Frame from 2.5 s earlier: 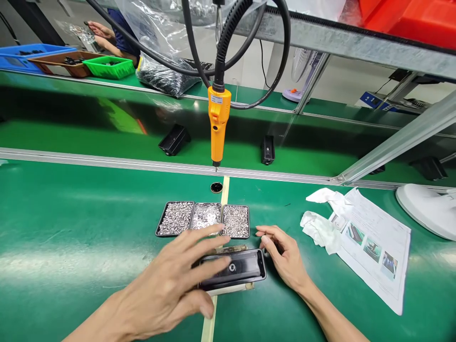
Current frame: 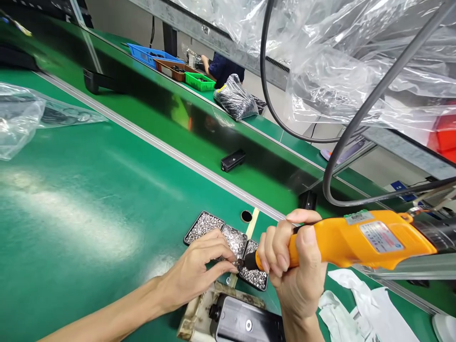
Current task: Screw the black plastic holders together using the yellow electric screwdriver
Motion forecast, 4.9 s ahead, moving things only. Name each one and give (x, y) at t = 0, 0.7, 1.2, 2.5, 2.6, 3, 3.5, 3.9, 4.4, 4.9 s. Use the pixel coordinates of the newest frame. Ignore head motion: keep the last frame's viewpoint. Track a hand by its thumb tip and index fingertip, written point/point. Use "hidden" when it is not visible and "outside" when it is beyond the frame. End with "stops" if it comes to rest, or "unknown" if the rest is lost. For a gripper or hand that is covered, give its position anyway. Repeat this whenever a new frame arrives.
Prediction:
yellow electric screwdriver: (342, 243) (331, 241) (327, 234) (280, 193) (280, 193) (287, 192) stops
black plastic holder: (248, 323) (248, 323) (248, 323) hidden hidden hidden (247, 306) stops
right hand: (306, 224)/(295, 220) (286, 225)/(280, 223) (290, 217)/(285, 218) (264, 181)/(266, 188) (264, 181)/(266, 188) (271, 180)/(274, 186) (270, 180)/(272, 187) stops

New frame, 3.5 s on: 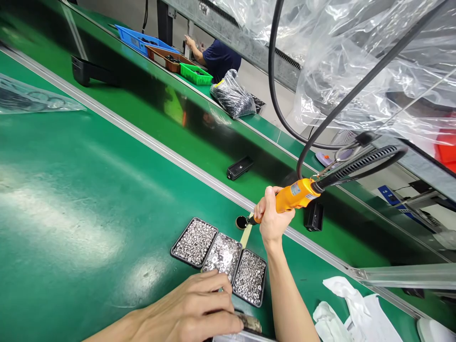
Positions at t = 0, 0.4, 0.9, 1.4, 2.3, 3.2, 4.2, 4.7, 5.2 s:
yellow electric screwdriver: (287, 199) (284, 200) (283, 199) (284, 200) hidden hidden (301, 207) stops
black plastic holder: (242, 338) (242, 338) (242, 338) (239, 339) outside outside (260, 338) (227, 268) (227, 265)
white wiping cloth: (328, 323) (328, 323) (328, 323) (328, 323) (328, 323) (328, 323) (328, 323) (314, 304) (223, 262)
left hand: outside/(246, 336) outside/(245, 335) outside/(244, 336) outside/(243, 334) outside/(247, 339) outside/(249, 337) outside/(266, 302) (231, 245)/(237, 250) (227, 239)/(238, 253)
right hand: (270, 187)/(272, 194) (268, 187)/(270, 194) (267, 187)/(269, 195) (267, 186)/(270, 195) outside outside (306, 258)/(318, 232) (330, 323)/(318, 311) (234, 281)/(224, 278)

